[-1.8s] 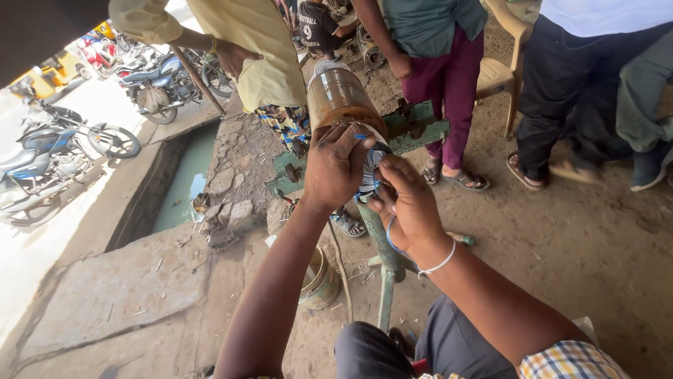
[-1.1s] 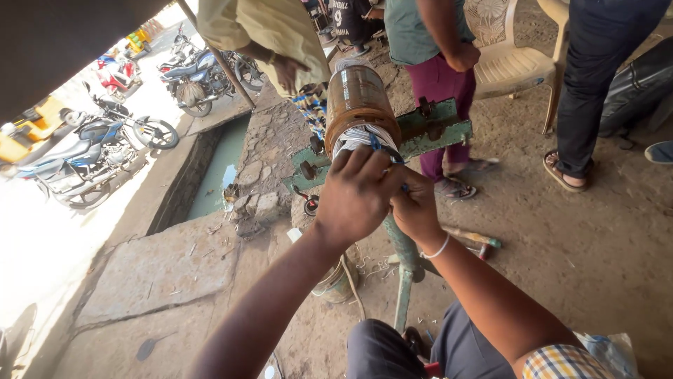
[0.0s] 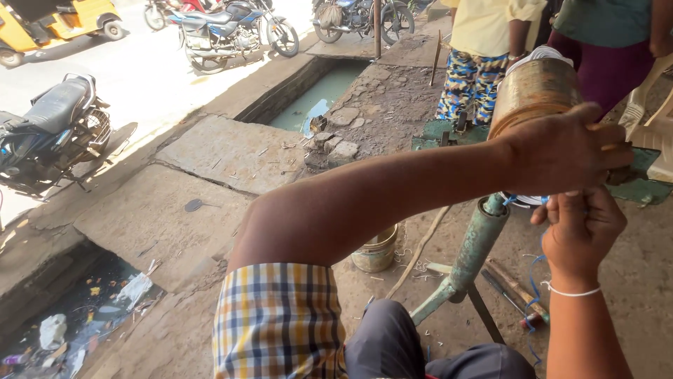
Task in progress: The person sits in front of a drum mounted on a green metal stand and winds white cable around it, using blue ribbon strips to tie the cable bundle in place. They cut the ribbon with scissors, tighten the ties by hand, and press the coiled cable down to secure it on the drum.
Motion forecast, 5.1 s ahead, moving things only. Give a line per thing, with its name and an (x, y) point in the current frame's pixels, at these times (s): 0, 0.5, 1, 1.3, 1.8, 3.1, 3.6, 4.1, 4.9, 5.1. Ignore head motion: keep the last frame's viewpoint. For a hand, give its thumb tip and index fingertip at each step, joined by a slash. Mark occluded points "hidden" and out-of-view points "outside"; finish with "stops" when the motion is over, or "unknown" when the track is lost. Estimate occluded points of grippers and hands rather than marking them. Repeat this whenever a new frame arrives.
rusty metal drum with white windings: (535, 103) (542, 108) (542, 108) (541, 102) (544, 114) stops
long blue ribbon: (545, 202) (583, 209) (588, 209) (589, 209) (556, 276) (567, 178) (562, 180) (542, 180) (530, 201) (541, 196)
thick dark power cable: (423, 244) (423, 244) (423, 244) (423, 244) (423, 244) (509, 179) (453, 263) (443, 239) (472, 253) (467, 254)
left hand: (573, 178)/(596, 169) (563, 205)/(562, 199) (556, 196)/(574, 179) (573, 191)/(586, 174) (574, 178)/(578, 169) (487, 212)/(513, 214) (529, 197)/(541, 174) (475, 229)/(507, 219) (562, 139)/(575, 154) (565, 160)/(575, 160)
right hand: (570, 183)/(555, 202) (566, 182)/(564, 185) (573, 184)/(556, 195) (577, 183)/(559, 193) (569, 191)/(562, 213) (568, 187)/(558, 183) (560, 193)/(552, 180) (548, 193)/(542, 184) (528, 210)/(514, 216) (534, 208)/(522, 207)

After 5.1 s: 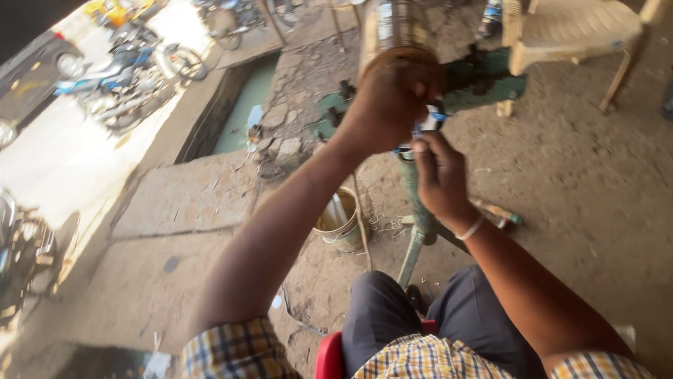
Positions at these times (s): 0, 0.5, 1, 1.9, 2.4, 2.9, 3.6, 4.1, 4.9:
rusty metal drum with white windings: (399, 51) (399, 51) (393, 51) (386, 40) (392, 45) (392, 45) (392, 45) (392, 45) (401, 100)
long blue ribbon: (419, 131) (423, 108) (460, 119) (475, 162) (449, 62) (427, 70) (440, 99) (425, 106) (412, 158)
thick dark power cable: (361, 216) (321, 243) (319, 175) (327, 172) (332, 171) (359, 198) stops
left hand: (421, 92)/(429, 87) (382, 88)/(372, 51) (403, 100)/(394, 83) (397, 93)/(397, 61) (409, 127)/(423, 110) (411, 111)/(422, 118) (396, 67)/(401, 78) (404, 51)/(407, 63) (384, 137)/(378, 117)
right hand: (418, 143)/(411, 146) (426, 118)/(427, 99) (429, 77)/(423, 71) (419, 80)/(420, 71) (433, 62)/(454, 56) (409, 62)/(453, 45) (439, 104)/(464, 123) (442, 113)/(470, 137) (555, 349)/(566, 354)

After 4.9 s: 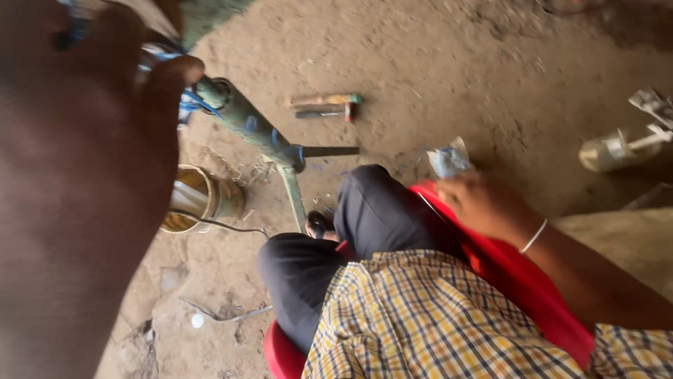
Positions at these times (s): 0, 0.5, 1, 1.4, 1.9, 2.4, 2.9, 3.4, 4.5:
rusty metal drum with white windings: (147, 21) outside outside stops
long blue ribbon: (226, 114) (226, 114) (257, 107) (205, 181) (187, 163) (170, 148) (173, 139) (161, 120) (274, 211)
red-handled scissors: (447, 219) (463, 242) (436, 229) (433, 217) (307, 157) (242, 158) (229, 156) (214, 139) (414, 167)
left hand: (160, 104)/(118, 74) (172, 73)/(157, 17) (164, 60)/(183, 41) (164, 37)/outside (101, 43)/(97, 48) (75, 10)/(70, 30) (71, 23)/outside (86, 44)/(76, 23) (273, 210)/(274, 205)
right hand: (442, 199)/(449, 197) (460, 260)/(470, 236) (438, 231)/(427, 235) (435, 209)/(432, 194) (363, 188)/(326, 202) (308, 180)/(267, 209) (293, 174)/(261, 211) (276, 158)/(233, 197) (409, 159)/(410, 164)

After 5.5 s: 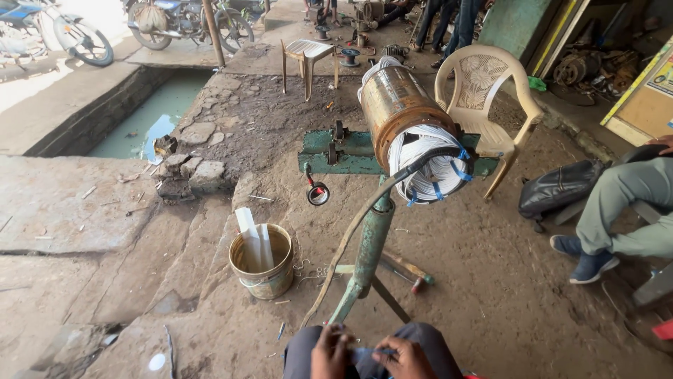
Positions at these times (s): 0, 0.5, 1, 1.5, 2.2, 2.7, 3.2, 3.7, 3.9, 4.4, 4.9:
long blue ribbon: (363, 352) (478, 265) (430, 186) (440, 184) (468, 200) (447, 191) (465, 219) (470, 152) (473, 143) (475, 195) (446, 203)
left hand: (355, 331)/(344, 316) (398, 214)/(381, 153) (426, 176)/(398, 127) (412, 170)/(411, 120) (430, 171)/(454, 127) (418, 164)/(425, 124) (417, 169)/(432, 116) (417, 158)/(433, 137) (417, 155)/(436, 132) (413, 181)/(413, 174) (435, 220)/(436, 229)
right hand: (376, 355)/(378, 347) (489, 198)/(500, 168) (444, 151)/(416, 126) (447, 156)/(429, 126) (445, 168)/(457, 133) (448, 170)/(459, 151) (467, 176)/(503, 138) (482, 150)/(472, 139) (488, 137)/(484, 134) (448, 124)/(451, 121) (466, 195)/(462, 162)

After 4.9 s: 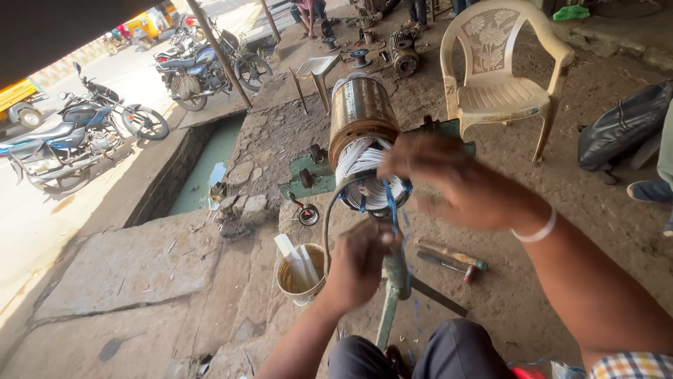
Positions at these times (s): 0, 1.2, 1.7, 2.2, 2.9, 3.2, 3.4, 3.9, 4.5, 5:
long blue ribbon: (393, 211) (407, 214) (407, 175) (409, 235) (401, 190) (382, 196) (373, 199) (412, 219) (419, 218) (413, 184)
left hand: (384, 231)/(391, 238) (379, 171)/(387, 171) (369, 198)/(382, 192) (393, 240)/(398, 237) (384, 177)/(401, 143) (370, 184)/(382, 150) (375, 184)/(389, 155) (384, 190)/(397, 169) (398, 178)/(399, 167) (400, 173)/(398, 166)
right hand: (403, 200)/(384, 172) (401, 143)/(386, 123) (423, 163)/(417, 156) (404, 204)/(402, 218) (398, 197)/(408, 223) (379, 212)/(391, 231) (370, 217)/(377, 233) (420, 204)/(409, 228) (463, 182)/(438, 199) (402, 186)/(408, 165)

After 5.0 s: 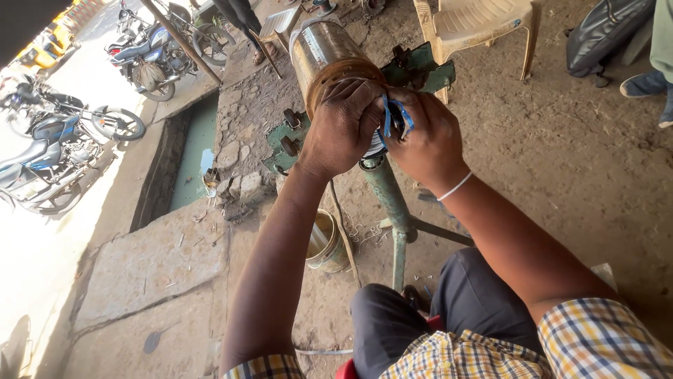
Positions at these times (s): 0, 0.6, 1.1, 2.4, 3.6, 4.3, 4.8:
rusty metal drum with white windings: (336, 72) (338, 71) (339, 72) (357, 62) (356, 70) (354, 78) (354, 78)
long blue ribbon: (397, 112) (416, 107) (432, 136) (389, 151) (407, 141) (414, 133) (413, 141)
left hand: (381, 101)/(378, 95) (377, 110)/(386, 92) (381, 97)/(381, 88) (376, 78)/(390, 65) (382, 138)/(396, 116) (382, 135)/(381, 114) (401, 133)/(396, 126)
right hand: (387, 118)/(388, 92) (404, 107)/(411, 109) (501, 42)/(455, 92) (392, 138)/(388, 145) (378, 132)/(380, 141) (385, 129)/(387, 138) (386, 128)/(379, 138)

